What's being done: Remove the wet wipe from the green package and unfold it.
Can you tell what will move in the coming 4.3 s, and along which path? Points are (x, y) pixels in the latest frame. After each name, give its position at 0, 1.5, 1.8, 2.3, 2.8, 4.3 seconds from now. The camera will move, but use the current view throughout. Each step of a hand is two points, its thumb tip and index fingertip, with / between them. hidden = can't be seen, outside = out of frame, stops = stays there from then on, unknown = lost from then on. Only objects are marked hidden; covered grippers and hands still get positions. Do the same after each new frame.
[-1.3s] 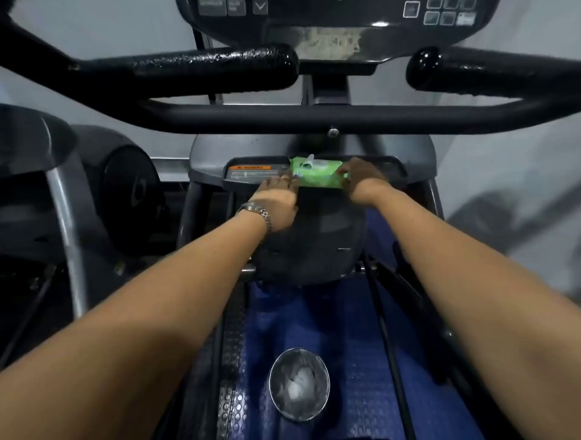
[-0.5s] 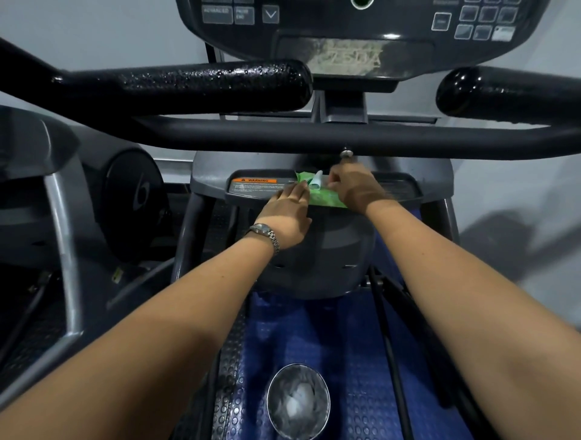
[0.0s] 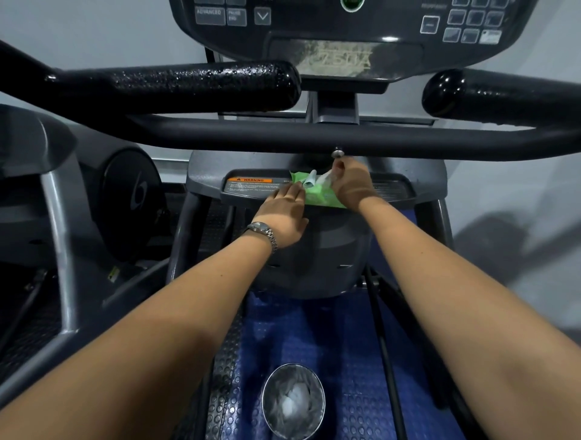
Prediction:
white wet wipe: (326, 178) (296, 371) outside outside outside outside
left hand: (307, 216)/(302, 181) outside outside/(229, 432) outside outside outside
right hand: (339, 168)/(334, 171) (322, 327)/(311, 330) (298, 425)/(288, 431) outside outside unknown

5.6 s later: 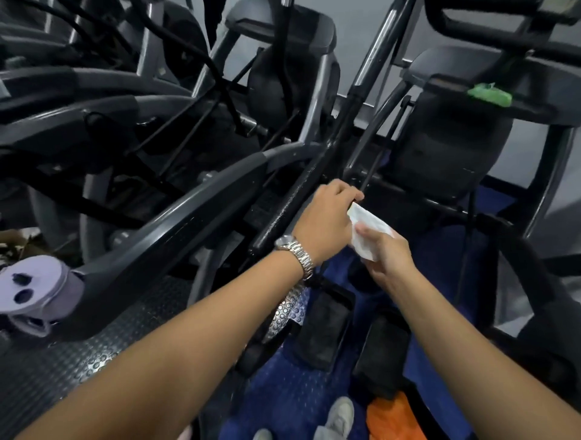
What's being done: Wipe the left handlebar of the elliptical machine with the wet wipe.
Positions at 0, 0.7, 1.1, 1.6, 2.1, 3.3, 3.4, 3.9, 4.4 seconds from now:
white wet wipe: (368, 229) (264, 254) (261, 240) (265, 230) (261, 229) (287, 205) (288, 203) (296, 190) (292, 193)
left hand: (343, 217)/(359, 198) (257, 259)/(251, 216) (255, 260)/(264, 212) (261, 257)/(254, 202) (261, 257)/(250, 200) (276, 234)/(256, 178) (278, 234)/(258, 182) (286, 225)/(272, 225) (297, 213)/(281, 212)
right hand: (355, 228)/(357, 219) (270, 257)/(255, 234) (250, 262)/(249, 240) (266, 241)/(267, 224) (263, 243)/(259, 229) (287, 214)/(289, 201) (289, 218)/(290, 202) (301, 198)/(295, 188) (308, 204)/(291, 190)

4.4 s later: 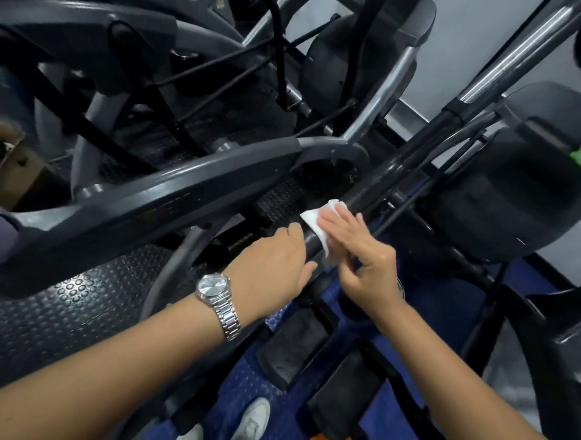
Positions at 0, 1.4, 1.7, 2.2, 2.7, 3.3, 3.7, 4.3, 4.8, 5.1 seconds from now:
white wet wipe: (323, 221) (352, 194) (358, 189) (367, 194) (370, 181) (388, 176) (383, 179) (363, 184) (378, 169) (382, 171)
left hand: (322, 255)/(299, 243) (325, 254)/(300, 247) (332, 252)/(305, 235) (353, 220)/(344, 191) (349, 220)/(344, 194) (350, 220)/(347, 197) (348, 217)/(349, 199) (348, 217)/(346, 196) stops
right hand: (339, 244)/(324, 217) (351, 203)/(349, 187) (356, 199)/(357, 182) (356, 217)/(360, 198) (366, 194)/(368, 179) (384, 182)/(387, 173) (379, 190)/(384, 174) (366, 202)/(363, 183) (379, 176)/(373, 160) (387, 179)/(382, 164)

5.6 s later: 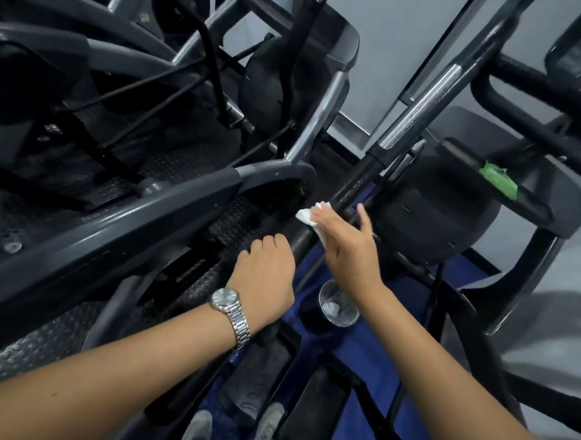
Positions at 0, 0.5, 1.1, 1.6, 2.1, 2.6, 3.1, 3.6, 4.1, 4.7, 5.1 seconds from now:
white wet wipe: (312, 218) (320, 202) (336, 185) (347, 197) (341, 204) (364, 181) (364, 178) (333, 189) (353, 173) (342, 190) (366, 180)
left hand: (285, 266)/(282, 246) (307, 257)/(285, 216) (316, 239)/(298, 197) (316, 239)/(299, 200) (318, 240)/(301, 206) (316, 239)/(301, 206) (316, 236)/(301, 194) stops
right hand: (321, 224)/(311, 213) (345, 217)/(318, 202) (355, 197)/(334, 185) (347, 209)/(353, 193) (348, 198)/(361, 193) (372, 173)/(363, 182) (363, 190)/(369, 172) (337, 195)/(335, 183) (359, 181)/(353, 169) (348, 201)/(346, 185) (371, 175)/(385, 170)

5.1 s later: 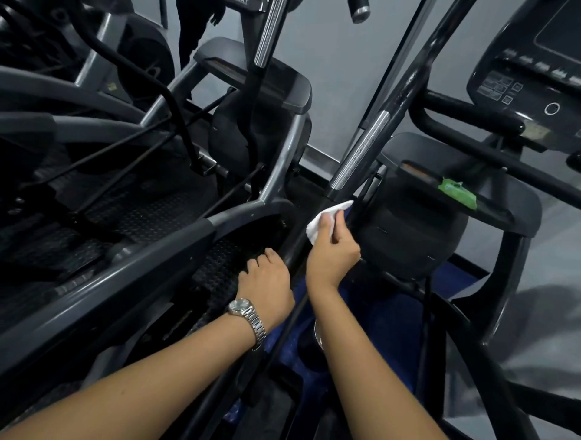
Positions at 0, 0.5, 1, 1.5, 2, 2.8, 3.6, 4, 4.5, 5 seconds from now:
white wet wipe: (324, 220) (329, 232) (341, 193) (353, 171) (343, 187) (346, 160) (328, 183) (352, 158) (355, 172) (378, 141)
left hand: (288, 284)/(265, 242) (296, 278)/(272, 236) (329, 227)/(307, 191) (329, 226)/(308, 193) (328, 228)/(308, 193) (328, 225)/(306, 193) (328, 228)/(305, 194) (328, 233)/(306, 198) (329, 229)/(307, 194) (329, 228)/(307, 193)
right hand: (328, 216)/(341, 208) (332, 222)/(340, 211) (346, 211)/(339, 195) (353, 185)/(349, 170) (345, 194)/(343, 189) (348, 172)/(341, 164) (334, 186)/(328, 183) (347, 175)/(353, 155) (345, 177)/(369, 160) (369, 144)/(389, 134)

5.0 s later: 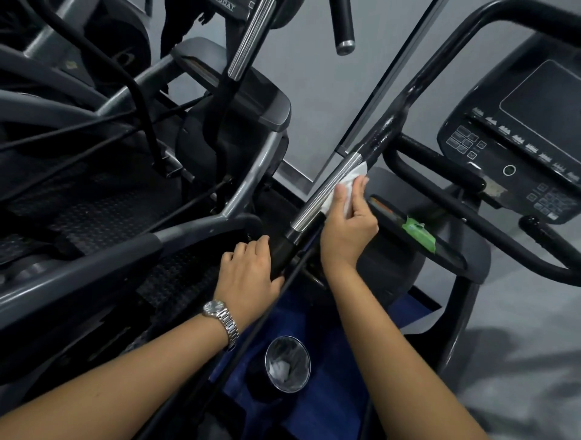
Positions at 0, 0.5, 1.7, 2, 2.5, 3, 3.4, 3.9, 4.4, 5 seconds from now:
white wet wipe: (347, 184) (341, 190) (333, 181) (333, 176) (346, 162) (329, 175) (353, 165) (370, 176) (376, 149) (368, 150)
left hand: (285, 270)/(266, 228) (328, 233)/(300, 175) (321, 228)/(304, 181) (320, 229)/(303, 182) (323, 228)/(304, 181) (318, 228)/(303, 180) (327, 226)/(304, 174) (356, 203)/(330, 146) (353, 192)/(337, 145) (355, 189)/(338, 145)
right hand: (337, 187)/(360, 178) (340, 203)/(351, 185) (335, 191)/(329, 180) (334, 185)/(328, 176) (348, 171)/(343, 160) (330, 185)/(328, 172) (348, 179)/(359, 162) (371, 173)/(378, 162) (379, 165)/(376, 149) (358, 146)/(358, 137)

